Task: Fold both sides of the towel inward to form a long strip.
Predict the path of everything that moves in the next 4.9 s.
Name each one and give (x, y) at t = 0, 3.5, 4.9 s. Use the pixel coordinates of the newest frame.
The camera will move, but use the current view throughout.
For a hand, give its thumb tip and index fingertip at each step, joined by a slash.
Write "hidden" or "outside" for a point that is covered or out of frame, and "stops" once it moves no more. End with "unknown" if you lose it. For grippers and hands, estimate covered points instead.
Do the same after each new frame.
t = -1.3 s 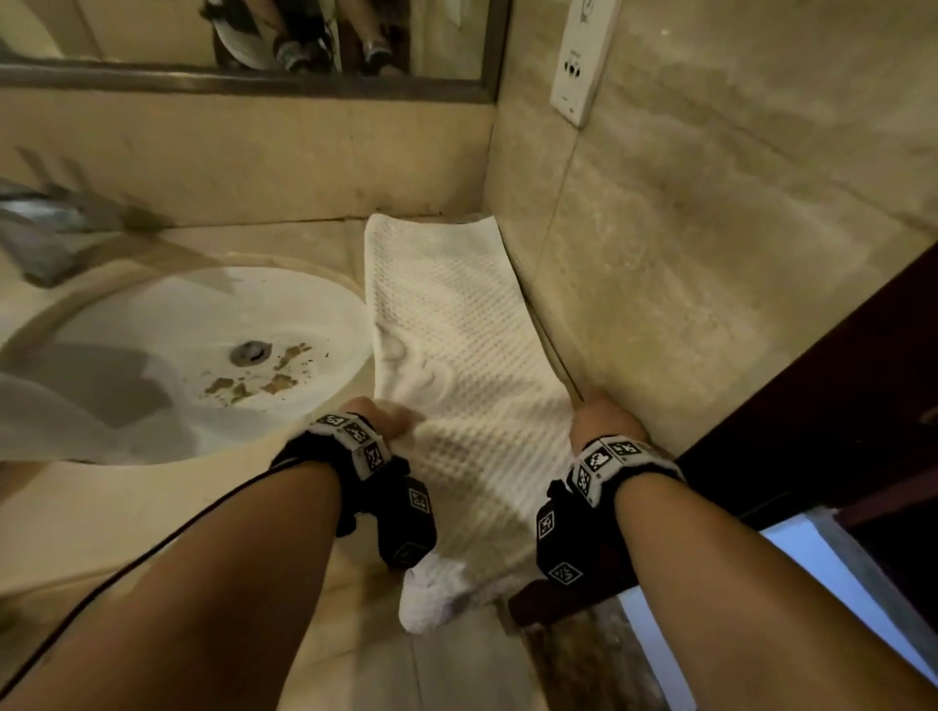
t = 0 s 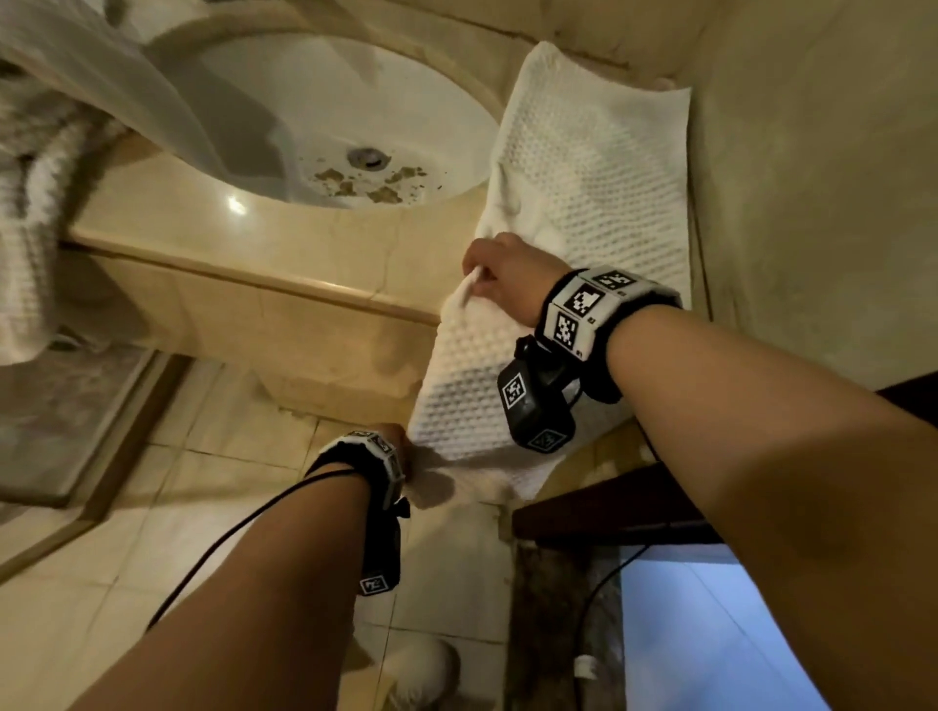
white waffle-textured towel: (550, 264) hidden (578, 161)

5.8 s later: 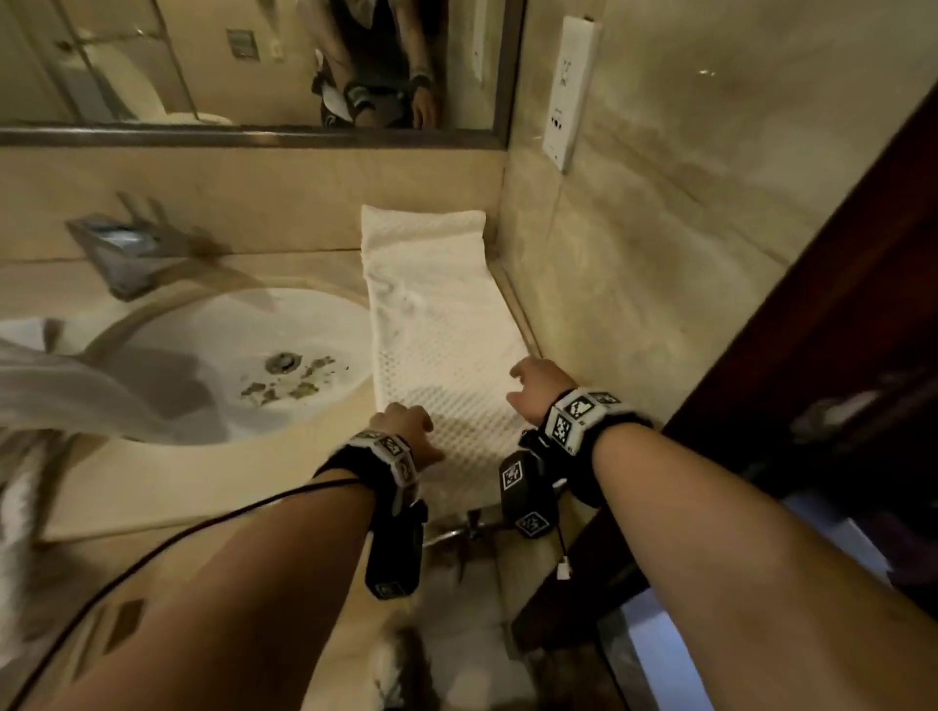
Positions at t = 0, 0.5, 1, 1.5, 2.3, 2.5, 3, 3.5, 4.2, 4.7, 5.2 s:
white waffle-textured towel: (440, 330) (438, 348) (439, 356) (439, 355) (439, 357) (437, 353) (442, 354) (435, 345) (438, 344) (435, 357) (439, 358)
left hand: (446, 452)/(427, 423) (394, 504)/(413, 448) (395, 534)/(411, 454) (391, 507)/(414, 452) (435, 456)/(413, 415) (415, 414)/(384, 373) (425, 338)/(406, 299) (428, 344)/(416, 295) (419, 328)/(403, 282) (416, 402)/(390, 353) (390, 508)/(356, 498)
right hand: (508, 394)/(514, 372) (497, 490)/(493, 458) (522, 509)/(502, 466) (521, 498)/(494, 467) (513, 423)/(540, 400) (444, 383)/(465, 351) (491, 339)/(516, 329) (460, 308)/(478, 293) (470, 304)/(488, 289) (487, 373)/(499, 334) (520, 511)/(520, 463)

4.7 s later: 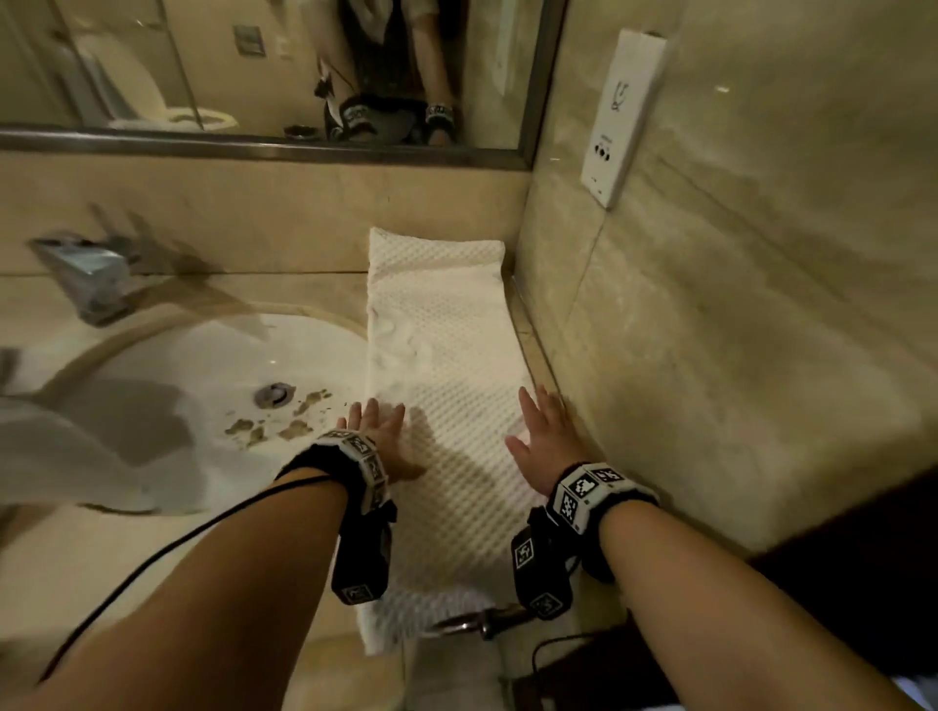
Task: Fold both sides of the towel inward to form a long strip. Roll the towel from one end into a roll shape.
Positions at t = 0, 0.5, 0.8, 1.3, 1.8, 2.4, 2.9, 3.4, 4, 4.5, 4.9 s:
white waffle-textured towel: (447, 410) (456, 421) (460, 429) (462, 425) (462, 411) (455, 408) (453, 404) (447, 399) (438, 382) (443, 383) (448, 379)
left hand: (425, 466)/(396, 402) (391, 607)/(351, 590) (377, 623)/(390, 612) (388, 611)/(391, 584) (359, 549)/(356, 548) (413, 564)/(404, 542) (412, 526)/(402, 507) (404, 497)/(414, 475) (413, 495)/(402, 471) (397, 455)/(397, 443) (426, 490)/(422, 449)
right hand: (508, 434)/(522, 387) (546, 611)/(545, 549) (520, 633)/(522, 569) (544, 608)/(516, 570) (537, 542)/(528, 514) (536, 516)/(519, 513) (508, 561)/(494, 525) (518, 497)/(492, 472) (492, 498)/(488, 482) (470, 462)/(472, 466) (469, 449)/(477, 455)

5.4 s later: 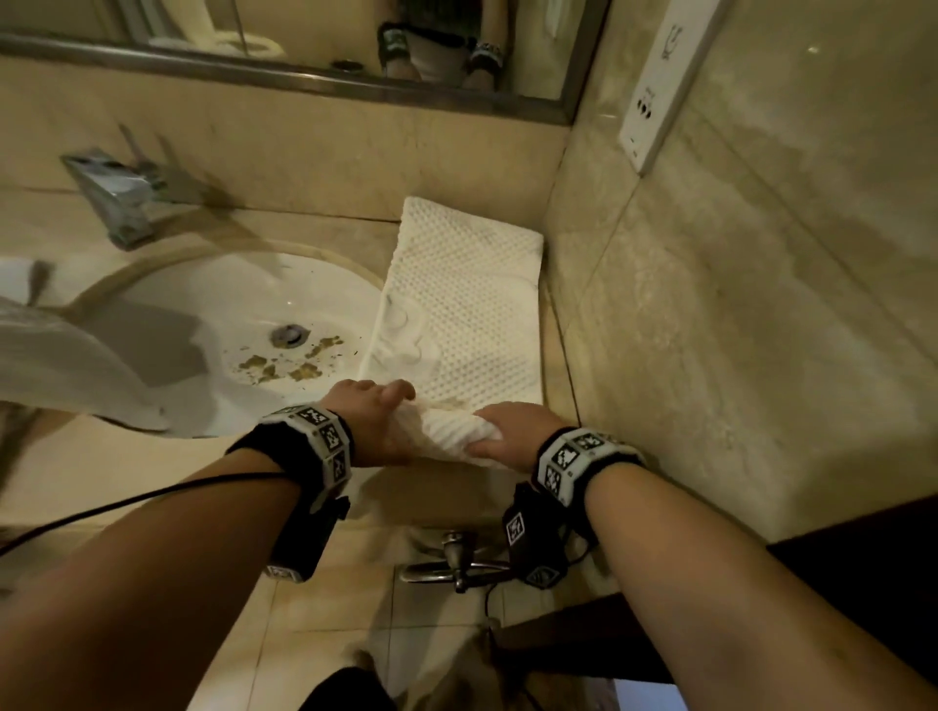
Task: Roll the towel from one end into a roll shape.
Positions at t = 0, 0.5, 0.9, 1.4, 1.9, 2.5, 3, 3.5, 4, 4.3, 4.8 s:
white waffle-textured towel: (459, 340) (455, 342) (456, 336) (452, 343) (458, 355) (461, 364) (457, 365) (471, 383) (453, 394) (457, 401) (458, 407)
left hand: (422, 443)/(417, 392) (410, 427)/(401, 392) (428, 424)/(431, 364) (404, 429)/(425, 390) (390, 430)/(417, 381) (408, 452)/(425, 378) (399, 424)/(418, 387) (409, 445)/(432, 382) (407, 452)/(425, 410) (395, 472)/(429, 381) (405, 456)/(436, 396)
right hand: (464, 444)/(472, 429) (472, 458)/(474, 408) (463, 423)/(469, 392) (472, 444)/(475, 404) (452, 436)/(461, 399) (448, 430)/(440, 392) (467, 444)/(460, 384) (463, 436)/(465, 399) (459, 466)/(464, 419) (450, 461)/(462, 422) (463, 463)/(463, 409)

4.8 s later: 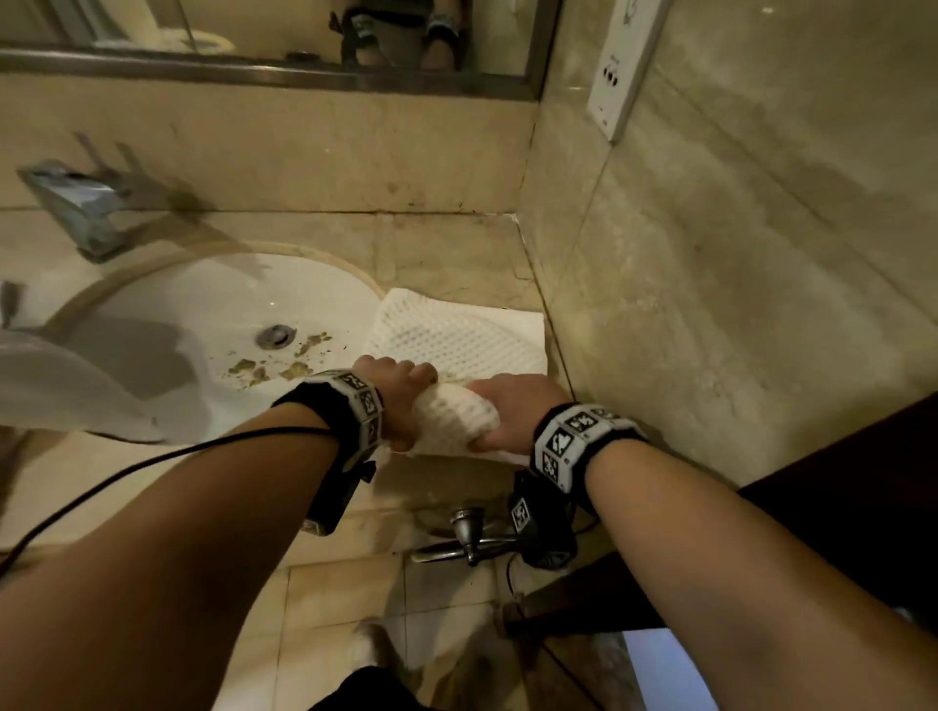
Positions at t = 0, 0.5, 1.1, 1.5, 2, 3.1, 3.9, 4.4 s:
white waffle-textured towel: (454, 388) (451, 391) (447, 404) (449, 395) (447, 401) (453, 398) (429, 410) (427, 403)
left hand: (407, 441)/(431, 380) (411, 430)/(423, 371) (402, 431)/(426, 354) (410, 417)/(429, 356) (402, 431)/(439, 346) (420, 416)/(443, 344) (390, 431)/(418, 347) (378, 432)/(426, 339)
right hand: (465, 441)/(460, 390) (462, 430)/(462, 372) (464, 437)/(472, 414) (466, 439)/(461, 355) (469, 425)/(474, 393) (461, 425)/(460, 351) (447, 427)/(445, 347) (458, 439)/(443, 349)

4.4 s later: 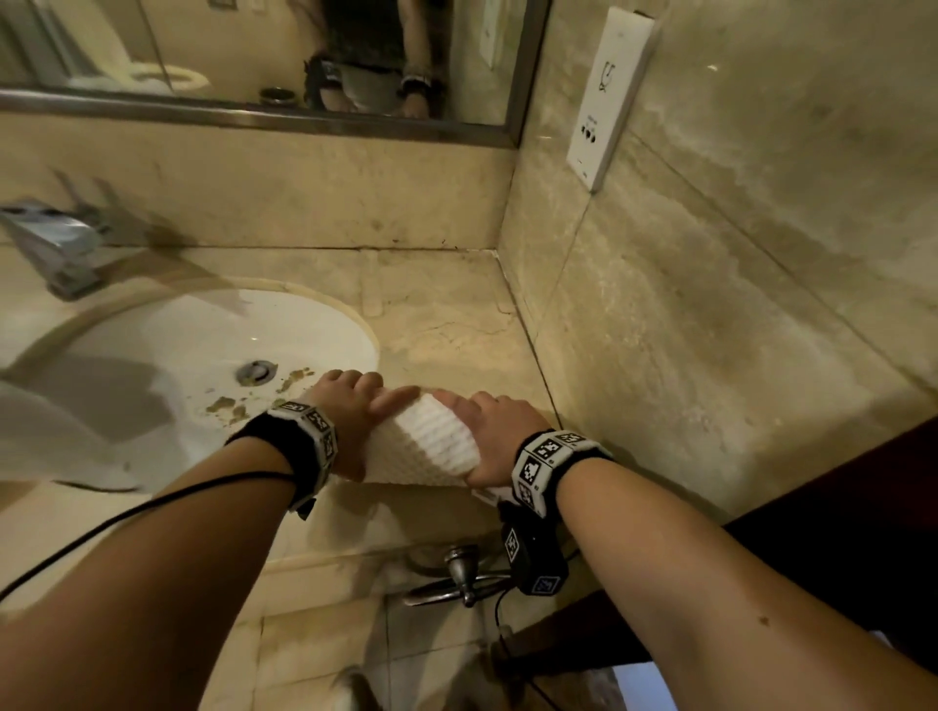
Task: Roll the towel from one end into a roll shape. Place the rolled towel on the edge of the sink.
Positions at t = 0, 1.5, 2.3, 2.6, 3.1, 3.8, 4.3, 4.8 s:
white waffle-textured towel: (421, 440) outside outside outside outside outside stops
left hand: (371, 471)/(419, 376) outside outside outside outside outside outside outside
right hand: (453, 476)/(436, 385) outside outside outside outside outside outside outside

